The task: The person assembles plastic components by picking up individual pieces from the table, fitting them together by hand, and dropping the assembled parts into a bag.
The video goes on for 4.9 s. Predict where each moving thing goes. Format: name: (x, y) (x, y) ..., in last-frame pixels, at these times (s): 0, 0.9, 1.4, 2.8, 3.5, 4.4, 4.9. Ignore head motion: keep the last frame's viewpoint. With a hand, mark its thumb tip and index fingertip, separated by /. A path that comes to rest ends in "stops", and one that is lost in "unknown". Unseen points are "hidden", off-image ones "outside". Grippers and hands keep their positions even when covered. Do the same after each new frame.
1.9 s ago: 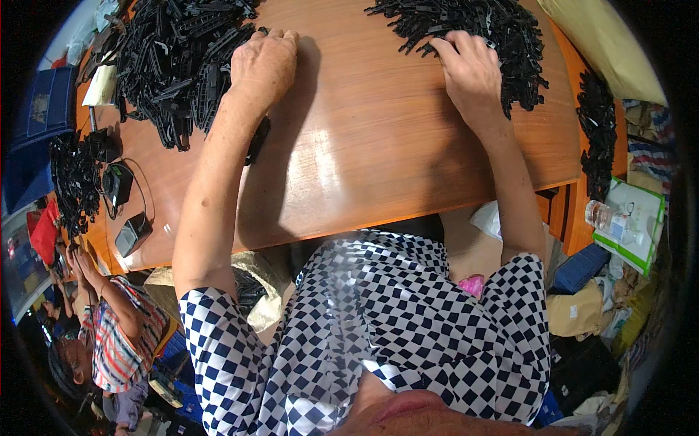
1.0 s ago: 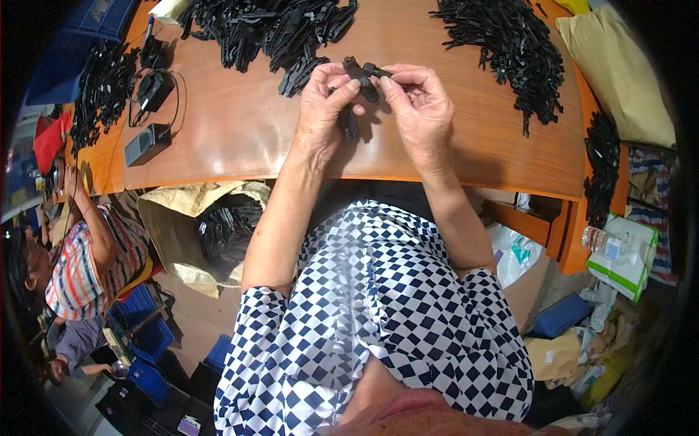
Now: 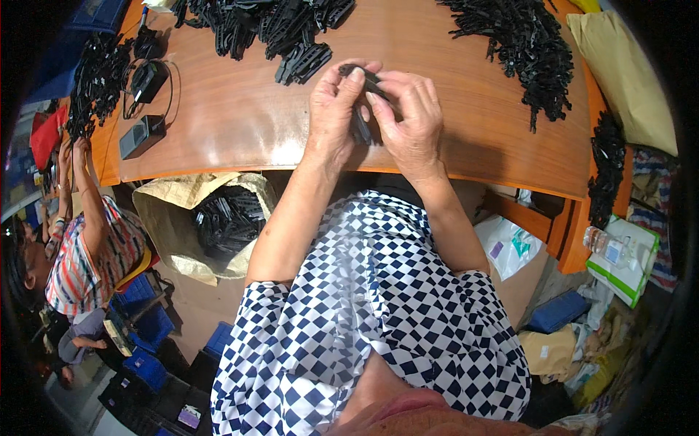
black plastic housing: (369, 85) (376, 87) (218, 180) hidden hidden hidden hidden
black plastic lever: (366, 76) (375, 81) (218, 175) hidden hidden hidden hidden
black plastic lever: hidden hidden hidden (404, 85) (386, 85) (373, 103) hidden
left hand: (360, 70)/(363, 62) (364, 81)/(371, 70) (219, 163)/(222, 149) (378, 72)/(390, 72) (386, 86)/(389, 75) (369, 105)/(372, 91) (364, 16)/(363, 11)
right hand: (376, 96)/(386, 86) (372, 98)/(382, 86) (454, 64)/(454, 50) (416, 94)/(424, 86) (400, 108)/(401, 100) (369, 119)/(376, 105) (430, 102)/(432, 91)

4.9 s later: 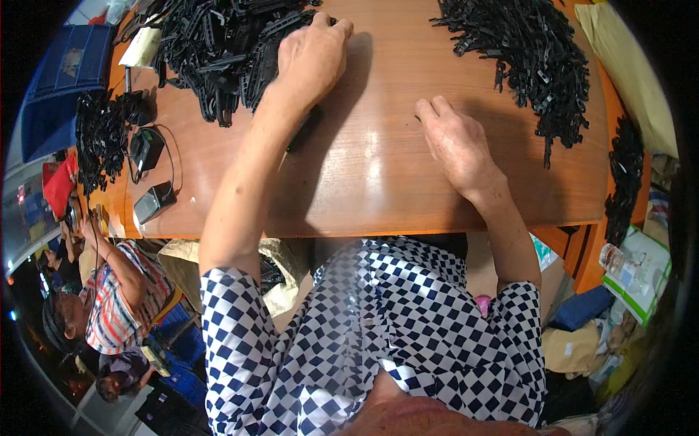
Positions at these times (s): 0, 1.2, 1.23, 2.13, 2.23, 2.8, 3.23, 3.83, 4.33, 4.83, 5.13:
black plastic housing: hidden (357, 146) (357, 144) (344, 166) (345, 168) (351, 168) hidden hidden hidden hidden hidden
black plastic housing: hidden (379, 120) (379, 119) (366, 135) (366, 137) (366, 135) (375, 135) (209, 261) hidden hidden hidden
black plastic lever: hidden (382, 125) (381, 125) (367, 134) (367, 136) (370, 131) (378, 130) (210, 257) hidden hidden hidden
black plastic lever: hidden hidden hidden hidden hidden hidden hidden hidden (465, 38) (400, 103) (346, 121)
left hand: (342, 37)/(340, 31) (386, 129)/(372, 110) (385, 128)/(372, 111) (358, 135)/(358, 113) (358, 139)/(358, 116) (360, 136)/(361, 121) (364, 132)/(366, 116) (218, 250)/(211, 237) (285, 144)/(279, 131) (295, 122)/(290, 100) (318, 131)/(305, 99)
right hand: (426, 128)/(427, 116) (390, 132)/(396, 124) (390, 131)/(396, 124) (364, 157)/(380, 133) (364, 157)/(380, 135) (370, 155)/(385, 130) (375, 148)/(385, 130) (461, 85)/(463, 66) (475, 45)/(474, 36) (397, 100)/(395, 81) (362, 122)/(367, 108)

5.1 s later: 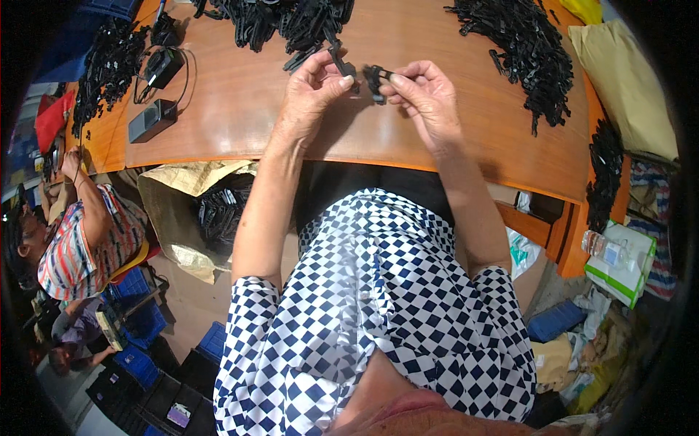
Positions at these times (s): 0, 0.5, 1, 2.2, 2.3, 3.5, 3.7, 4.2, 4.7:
black plastic housing: (343, 65) (349, 69) (357, 79) (345, 68) (346, 69) (340, 123) (349, 103) (349, 100) (333, 97)
black plastic lever: (379, 76) (354, 67) (362, 76) (345, 65) (346, 66) hidden hidden hidden hidden
black plastic housing: hidden (384, 60) (384, 60) (384, 60) (384, 60) (367, 97) (370, 90) (367, 88) (371, 94)
black plastic lever: hidden hidden hidden hidden hidden (380, 95) (378, 87) (370, 85) (369, 91)
left hand: (352, 80)/(344, 54) (366, 80)/(358, 52) (365, 82)/(367, 66) (364, 67)/(362, 67) (361, 67)/(357, 64) (362, 81)/(370, 96) (384, 98)/(384, 88) (382, 90)/(378, 81) (364, 90)/(369, 81)
right hand: (395, 79)/(399, 70) (367, 79)/(365, 74) (371, 90)/(369, 88) (477, 83)/(490, 77) (493, 76)/(507, 73) (382, 110)/(383, 98) (386, 103)/(389, 95) (383, 100)/(384, 95) (362, 115)/(378, 97)

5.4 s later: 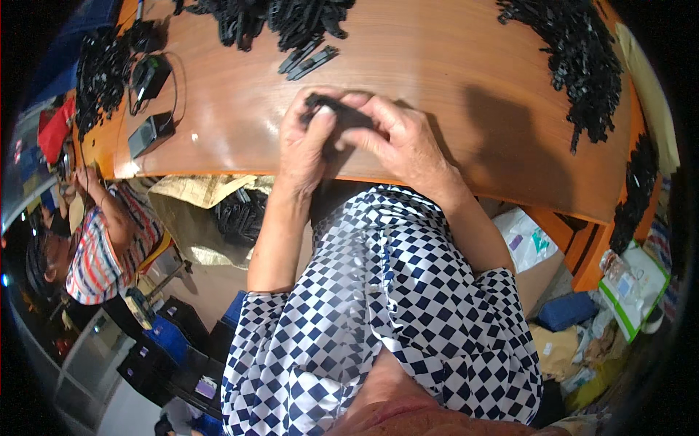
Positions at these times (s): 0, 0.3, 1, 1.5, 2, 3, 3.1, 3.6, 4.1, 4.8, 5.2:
black plastic housing: (342, 113) (222, 211) hidden hidden hidden hidden hidden hidden hidden hidden hidden
black plastic lever: (340, 107) (223, 206) hidden hidden hidden hidden hidden hidden hidden hidden hidden
black plastic housing: (313, 63) (313, 63) (343, 57) (305, 74) (321, 79) (336, 91) (336, 90) (349, 99) (372, 93) (388, 99) (369, 100)
black plastic lever: hidden hidden hidden (500, 31) (341, 69) (344, 80) (345, 79) (352, 87) (369, 87) (375, 95) (347, 98)
left hand: (332, 109)/(335, 95) (232, 207)/(226, 197) (322, 70)/(324, 53) (313, 75)/(307, 63) (326, 68)/(335, 63) (352, 83)/(352, 71) (352, 82)/(353, 71) (344, 91)/(351, 78) (356, 90)/(366, 72) (364, 98)/(370, 83) (339, 87)/(348, 85)
right hand: (345, 137)/(352, 104) (368, 141)/(371, 117) (555, 64)/(553, 54) (504, 26)/(504, 13) (358, 74)/(362, 62) (365, 96)/(360, 88) (365, 97)/(361, 89) (354, 117)/(363, 97) (365, 114)/(381, 90) (373, 115)/(386, 98) (401, 122)/(407, 101)

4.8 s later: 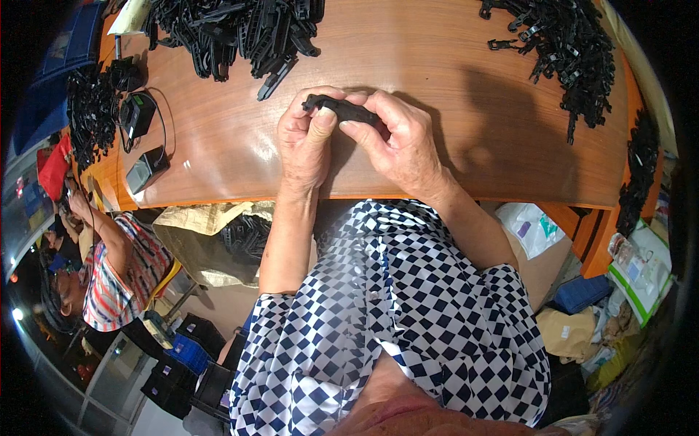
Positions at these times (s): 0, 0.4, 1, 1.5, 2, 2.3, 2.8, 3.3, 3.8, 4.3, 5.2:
black plastic housing: (345, 112) (318, 118) (310, 108) (306, 102) (309, 106) (289, 118) (260, 165) hidden hidden hidden hidden
black plastic lever: (343, 106) (316, 112) hidden hidden hidden hidden hidden hidden hidden hidden hidden
black plastic housing: (276, 78) (276, 78) (300, 65) (316, 87) (319, 89) (314, 105) (289, 151) (251, 198) hidden hidden hidden
black plastic lever: (503, 45) (503, 45) (470, 26) (313, 82) (317, 92) (307, 107) (280, 157) (247, 198) hidden hidden hidden
black plastic housing: hidden hidden hidden hidden hidden hidden hidden hidden hidden (307, 39) (321, 79)
left hand: (330, 112)/(337, 94) (306, 103)/(316, 100) (292, 85)/(284, 75) (338, 95)/(317, 68) (334, 90)/(323, 78) (315, 100)/(314, 86) (276, 154)/(273, 133) (258, 190)/(251, 179) (268, 109)/(269, 94) (301, 49)/(291, 34) (341, 87)/(325, 66)
right hand: (343, 126)/(355, 107) (375, 128)/(379, 105) (466, 31)/(464, 17) (335, 89)/(327, 76) (344, 98)/(338, 90) (331, 112)/(335, 93) (293, 163)/(302, 141) (296, 212)/(289, 181) (445, 78)/(445, 71) (521, 27)/(513, 16) (345, 86)/(343, 80)

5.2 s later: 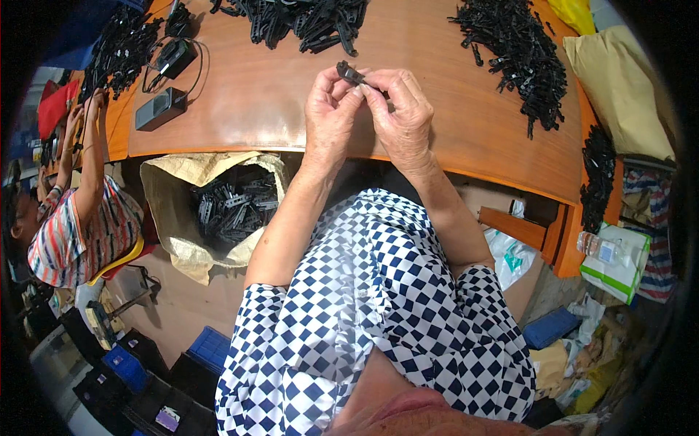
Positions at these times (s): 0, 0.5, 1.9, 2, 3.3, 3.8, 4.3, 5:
black plastic housing: (351, 78) (344, 85) (349, 71) (349, 70) (347, 132) (351, 135) (331, 134) (311, 121)
black plastic housing: hidden hidden hidden hidden (354, 86) (358, 92) (346, 102) (344, 116)
black plastic lever: (476, 53) (476, 53) (476, 53) (476, 53) (366, 83) (366, 88) (350, 97) (345, 104)
left hand: (365, 87)/(356, 70) (350, 81)/(352, 69) (341, 75)/(357, 64) (338, 72)/(357, 59) (371, 91)/(376, 79) (371, 92)/(373, 83) (334, 90)/(337, 80) (331, 111)/(336, 94)
right hand: (370, 87)/(372, 79) (366, 101)/(364, 93) (454, 98)/(462, 91) (470, 90)/(479, 84) (382, 98)/(380, 88) (386, 108)/(379, 98) (360, 114)/(382, 86) (341, 128)/(348, 115)

